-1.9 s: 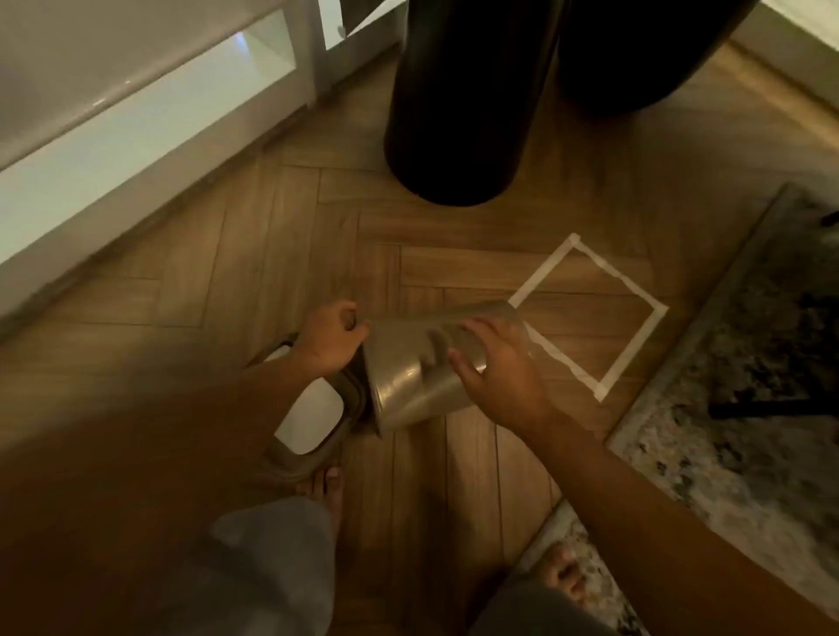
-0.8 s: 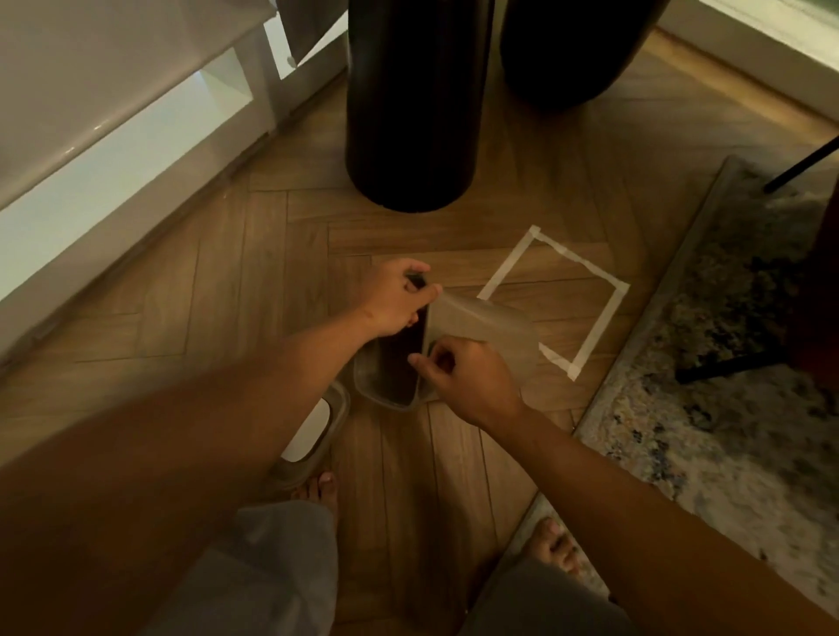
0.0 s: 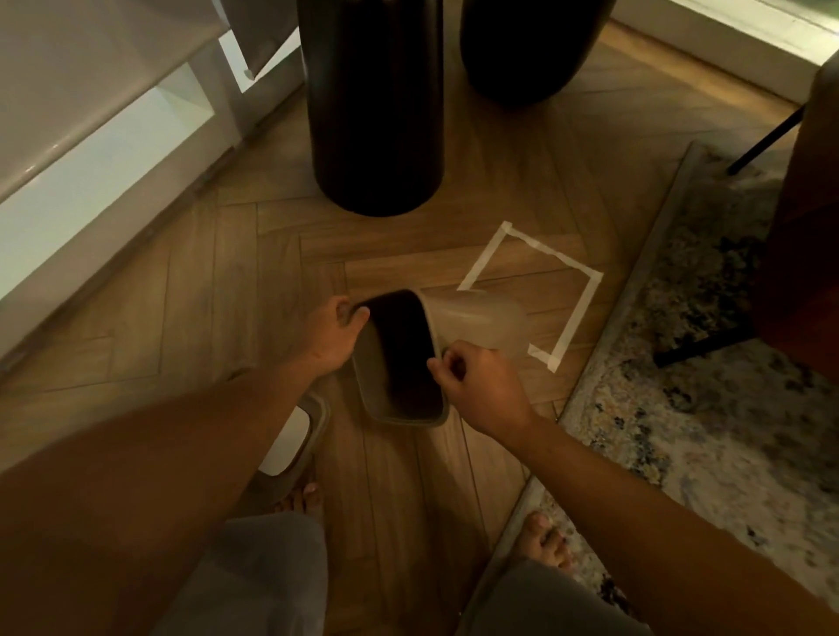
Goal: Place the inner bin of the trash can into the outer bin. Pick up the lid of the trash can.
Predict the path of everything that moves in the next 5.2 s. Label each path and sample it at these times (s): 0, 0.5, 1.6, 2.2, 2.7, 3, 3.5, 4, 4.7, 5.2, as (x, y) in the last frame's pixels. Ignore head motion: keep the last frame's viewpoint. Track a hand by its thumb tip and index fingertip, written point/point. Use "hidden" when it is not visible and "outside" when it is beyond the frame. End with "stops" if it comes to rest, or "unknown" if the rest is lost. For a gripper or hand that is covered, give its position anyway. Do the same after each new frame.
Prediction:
taupe plastic trash bin: (433, 354) (428, 331) (492, 366) (500, 374) stops
taupe lid with white swing flap: (283, 441) (283, 441) (283, 441) (283, 441) (283, 441) (283, 441) (275, 429) (270, 422) (295, 299) (385, 234)
left hand: (365, 308)/(350, 303) (388, 307)/(386, 304) (457, 369)/(444, 303) (451, 354)/(442, 305) (246, 327)/(246, 315) (172, 365)/(173, 351) (193, 425)/(187, 407) (199, 404)/(201, 399) (243, 276)/(244, 285) (321, 171)/(320, 192)
right hand: (432, 357)/(445, 376) (475, 330)/(483, 350) (539, 423)/(549, 415) (555, 399)/(570, 375) (393, 301)/(397, 281) (311, 300)/(311, 287) (275, 372)/(283, 359) (269, 405)/(272, 389) (282, 346)/(287, 312) (382, 286)/(373, 275)

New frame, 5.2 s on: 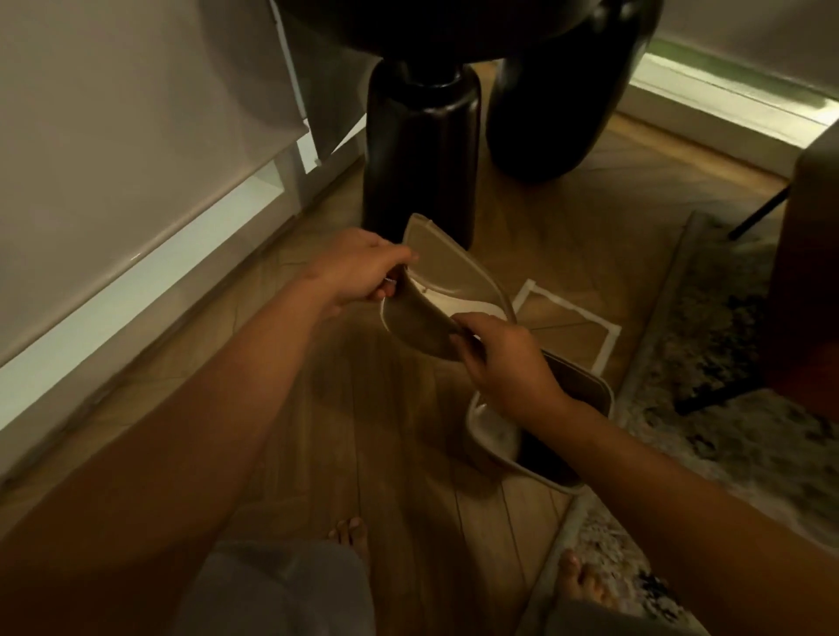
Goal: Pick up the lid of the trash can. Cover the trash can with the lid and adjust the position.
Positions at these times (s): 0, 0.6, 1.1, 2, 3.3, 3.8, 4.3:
taupe lid with white swing flap: (443, 295) (543, 299) (543, 325) (537, 376) (532, 400) stops
left hand: (410, 252)/(407, 266) (503, 266)/(495, 267) (511, 305)/(495, 303) (524, 349)/(508, 339) (523, 383)/(495, 366) (533, 411)/(499, 362) (536, 404)/(503, 372)
right hand: (455, 337)/(446, 328) (620, 293)/(610, 291) (632, 311)/(613, 319) (636, 379)/(608, 406) (612, 413)/(591, 412) (601, 419)/(616, 396) (582, 438)/(623, 404)

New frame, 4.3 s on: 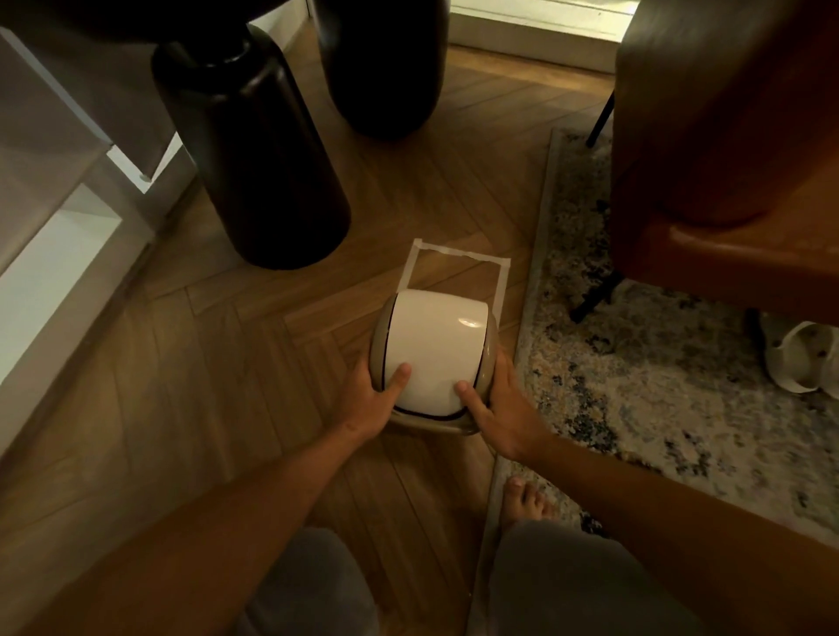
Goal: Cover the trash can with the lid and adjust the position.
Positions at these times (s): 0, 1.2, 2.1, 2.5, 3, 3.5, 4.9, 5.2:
taupe plastic trash bin: hidden hidden (467, 213) (474, 196) (475, 194) (475, 200) (467, 247) (468, 245)
taupe lid with white swing flap: (434, 357) (451, 294) (478, 184) (479, 162) (478, 162) (478, 161) (470, 215) (470, 214)
left hand: (410, 364)/(384, 342) (422, 298)/(399, 285) (457, 182)/(436, 172) (457, 165)/(436, 157) (460, 168)/(435, 149) (464, 188)/(438, 157) (445, 258)/(429, 210) (443, 257)/(420, 197)
right hand: (458, 382)/(494, 337) (462, 330)/(500, 281) (486, 213)/(515, 179) (490, 188)/(516, 160) (490, 184)/(512, 160) (480, 198)/(517, 164) (478, 265)/(516, 215) (480, 266)/(520, 210)

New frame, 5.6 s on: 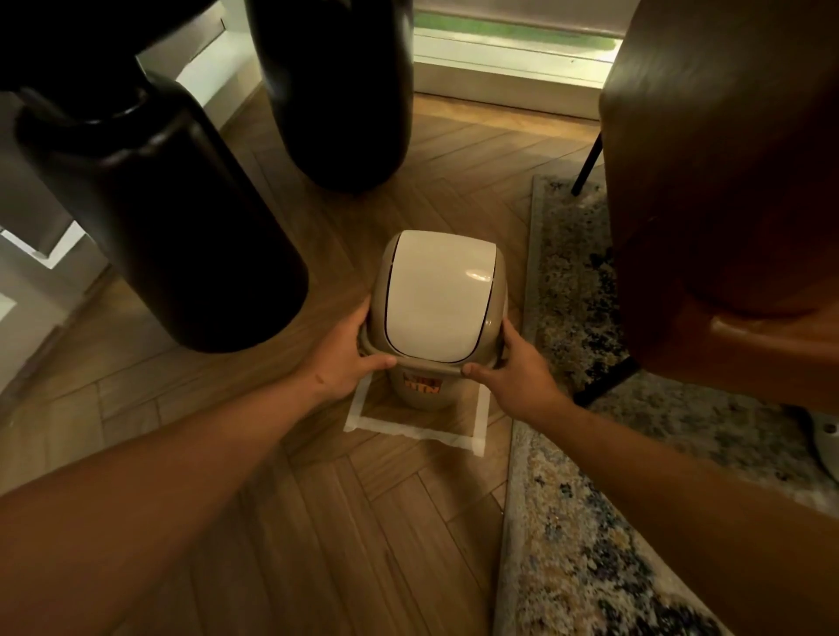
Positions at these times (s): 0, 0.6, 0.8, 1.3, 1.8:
right hand: (462, 367)/(492, 308) (457, 376)/(489, 296) (458, 374)/(492, 297) (461, 376)/(486, 302) (463, 368)/(492, 290)

